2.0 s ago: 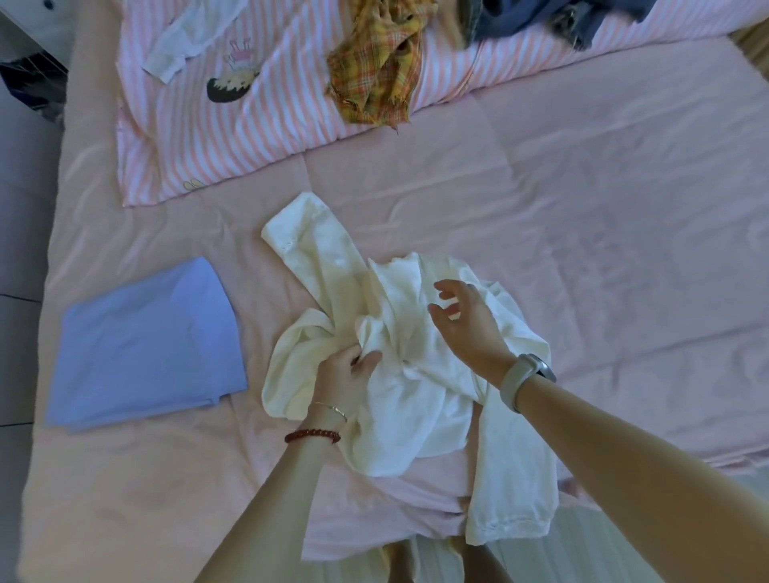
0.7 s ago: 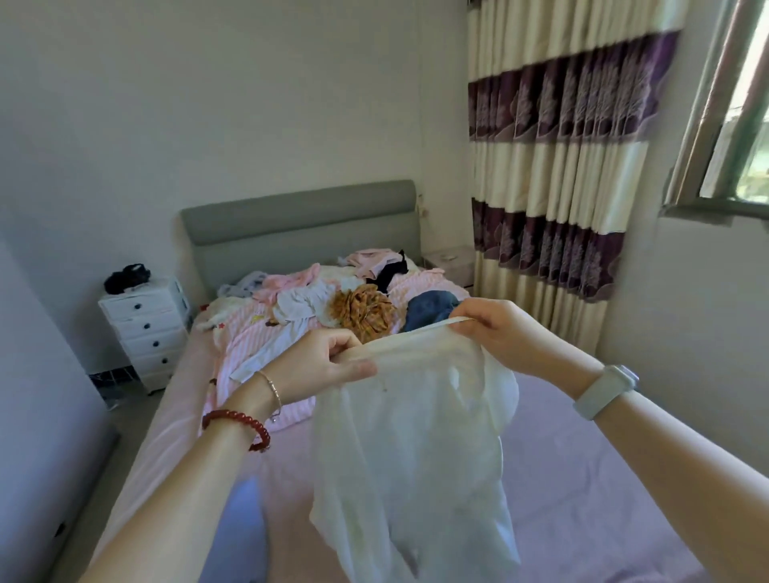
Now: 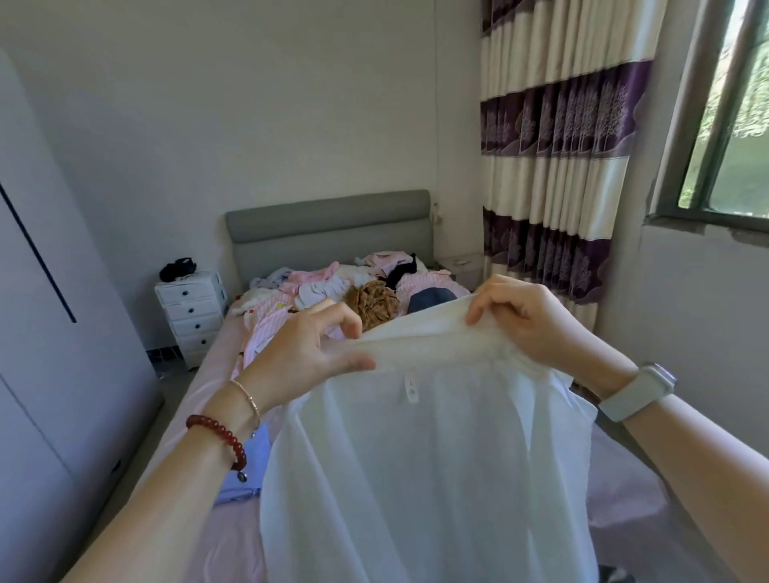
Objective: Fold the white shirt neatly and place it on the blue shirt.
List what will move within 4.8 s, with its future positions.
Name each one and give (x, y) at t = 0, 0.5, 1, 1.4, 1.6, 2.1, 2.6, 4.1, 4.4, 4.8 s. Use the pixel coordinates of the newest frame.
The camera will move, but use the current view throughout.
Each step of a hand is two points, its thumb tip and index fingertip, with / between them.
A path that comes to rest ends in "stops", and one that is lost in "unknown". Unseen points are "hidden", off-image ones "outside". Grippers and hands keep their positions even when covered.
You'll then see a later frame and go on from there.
white long-sleeved shirt: (427, 481) (407, 502) (379, 481) (387, 495) (417, 561) outside (419, 399) (420, 421) (420, 406) (416, 428)
left hand: (388, 363)/(361, 343) (355, 353)/(345, 357) (328, 371)/(312, 383) (302, 378)/(284, 390) (322, 443)/(293, 453) (346, 466)/(339, 468) (364, 338)/(359, 343) (444, 465)/(441, 464) (398, 443)/(405, 444) (417, 439)/(406, 459)
right hand: (493, 308)/(469, 325) (456, 365)/(454, 363) (441, 321)/(437, 321) (464, 349)/(459, 350) (477, 451)/(468, 438) (536, 481)/(535, 484) (461, 334)/(465, 339) (466, 441)/(469, 437) (435, 425)/(426, 422) (444, 452)/(442, 449)

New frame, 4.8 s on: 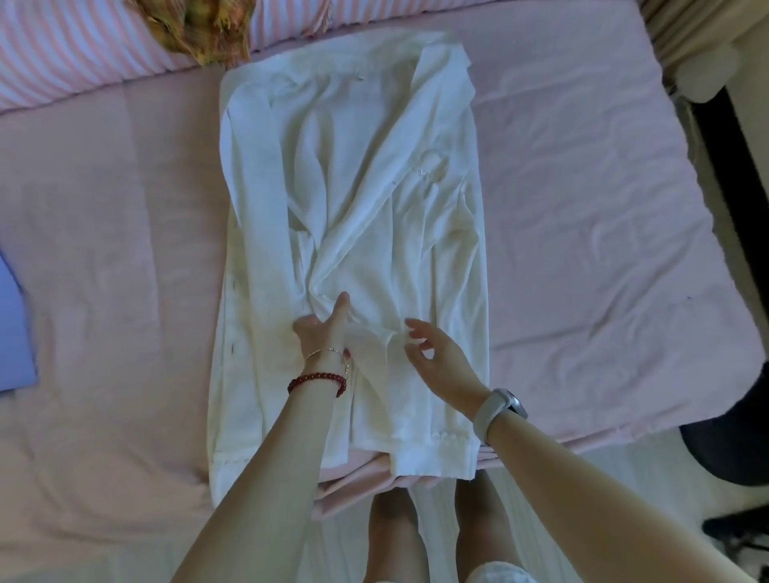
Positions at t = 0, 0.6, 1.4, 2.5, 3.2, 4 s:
white long-sleeved shirt: (354, 258) (353, 262) (364, 265) (385, 260) (377, 210) (364, 210)
left hand: (350, 299)/(327, 320) (273, 353)/(279, 354) (354, 405)/(323, 381) (442, 199)/(422, 169) (368, 108)/(361, 113) (294, 145)/(250, 127)
right hand: (406, 344)/(403, 321) (434, 366)/(429, 381) (521, 398)/(513, 404) (501, 173)/(497, 150) (441, 97)/(437, 71) (401, 138)/(386, 107)

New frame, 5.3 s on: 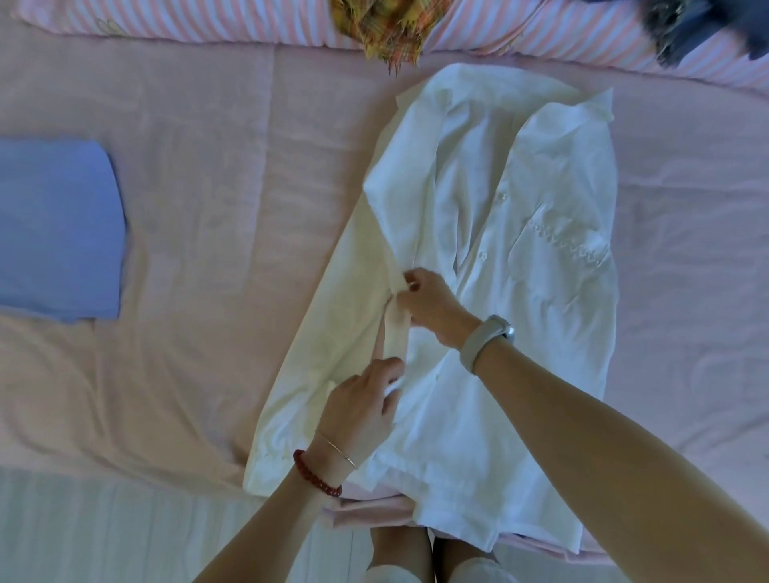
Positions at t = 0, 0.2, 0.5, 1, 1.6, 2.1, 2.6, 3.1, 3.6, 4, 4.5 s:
white long-sleeved shirt: (463, 307) (460, 311) (476, 308) (475, 297) (471, 335) (463, 347) (453, 350) (461, 295) (477, 279) (480, 272) (487, 277)
left hand: (395, 390)/(400, 367) (385, 390)/(390, 380) (405, 359)/(404, 350) (364, 284)/(361, 306) (312, 362)/(306, 387) (286, 424)/(278, 431) (333, 306)/(323, 284) (396, 151)/(387, 165) (431, 127)/(411, 101) (479, 124)/(491, 115) (500, 98)/(504, 77)
right hand: (400, 296)/(390, 291) (487, 255)/(482, 253) (529, 333)/(526, 333) (488, 375)/(483, 381) (460, 439)/(460, 465) (448, 541)/(437, 522) (474, 358)/(467, 340) (466, 171)/(480, 169) (543, 153)/(539, 148) (592, 113)/(586, 98) (561, 116)/(557, 93)

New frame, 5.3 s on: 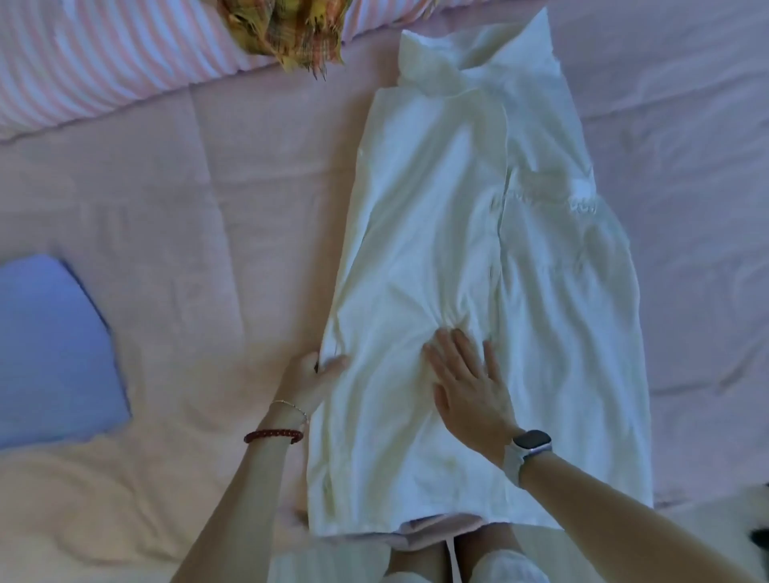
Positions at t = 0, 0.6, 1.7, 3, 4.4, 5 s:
white long-sleeved shirt: (487, 295) (469, 301) (468, 302) (496, 309) (445, 300) (452, 280)
left hand: (347, 356)/(338, 372) (244, 374)/(240, 371) (218, 333)/(283, 335) (377, 192)/(359, 210) (304, 235)/(307, 219) (302, 153)/(294, 150)
right hand: (437, 390)/(430, 348) (373, 364)/(364, 337) (308, 358)/(306, 361) (628, 272)/(627, 279) (538, 209)/(532, 215) (603, 89)/(629, 79)

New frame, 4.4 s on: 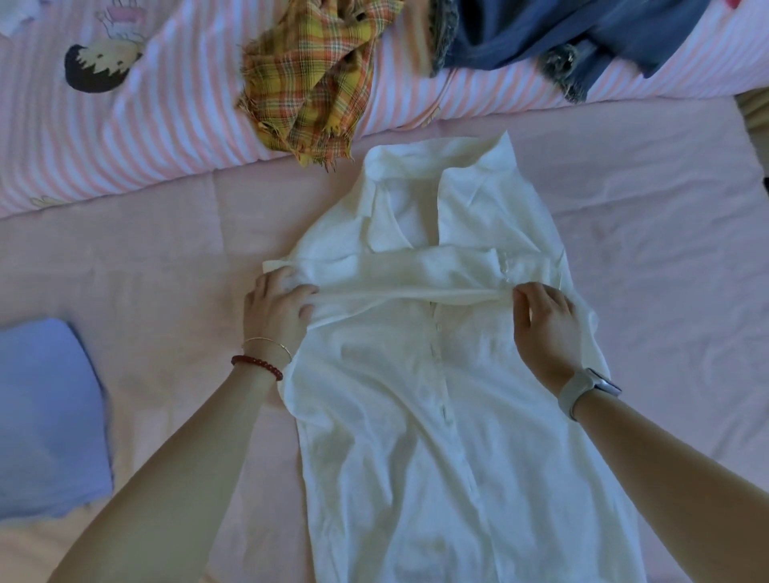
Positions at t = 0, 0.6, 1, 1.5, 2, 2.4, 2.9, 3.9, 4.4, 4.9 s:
white long-sleeved shirt: (439, 373) (445, 355) (442, 358) (438, 349) (442, 370) (445, 376) (448, 376) (567, 379) (506, 357) (586, 349)
left hand: (306, 306)/(311, 291) (311, 235)/(304, 232) (285, 274)/(283, 266) (265, 226)/(268, 213) (369, 347)/(364, 309) (464, 375)/(462, 337) (559, 348)/(559, 358) (707, 296)/(697, 256) (648, 260)/(630, 262) (685, 229)/(703, 223)
right hand: (522, 293)/(517, 297) (572, 195)/(594, 187) (485, 297)/(486, 262) (477, 294)/(471, 271) (564, 329)/(562, 297) (600, 352)/(580, 349) (586, 397)/(587, 412) outside outside/(751, 328) outside

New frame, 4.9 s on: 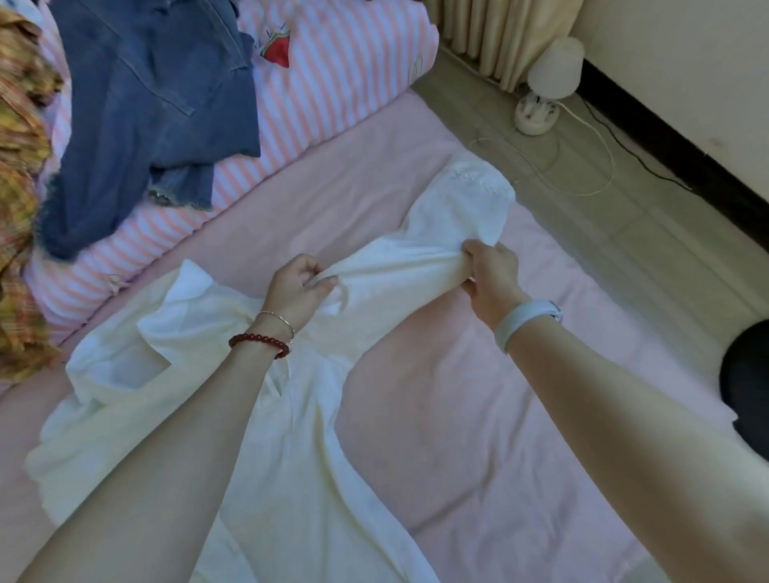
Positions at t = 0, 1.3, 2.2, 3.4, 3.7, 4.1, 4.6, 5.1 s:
white long-sleeved shirt: (228, 469) (103, 566) (212, 506) (220, 511) (225, 518) (216, 552) (218, 549) (228, 527)
left hand: (334, 277)/(325, 275) outside (28, 485)/(41, 486) outside outside outside outside outside
right hand: (462, 247)/(464, 243) (13, 479)/outside (274, 433)/(277, 381) outside/(361, 579) outside outside outside outside

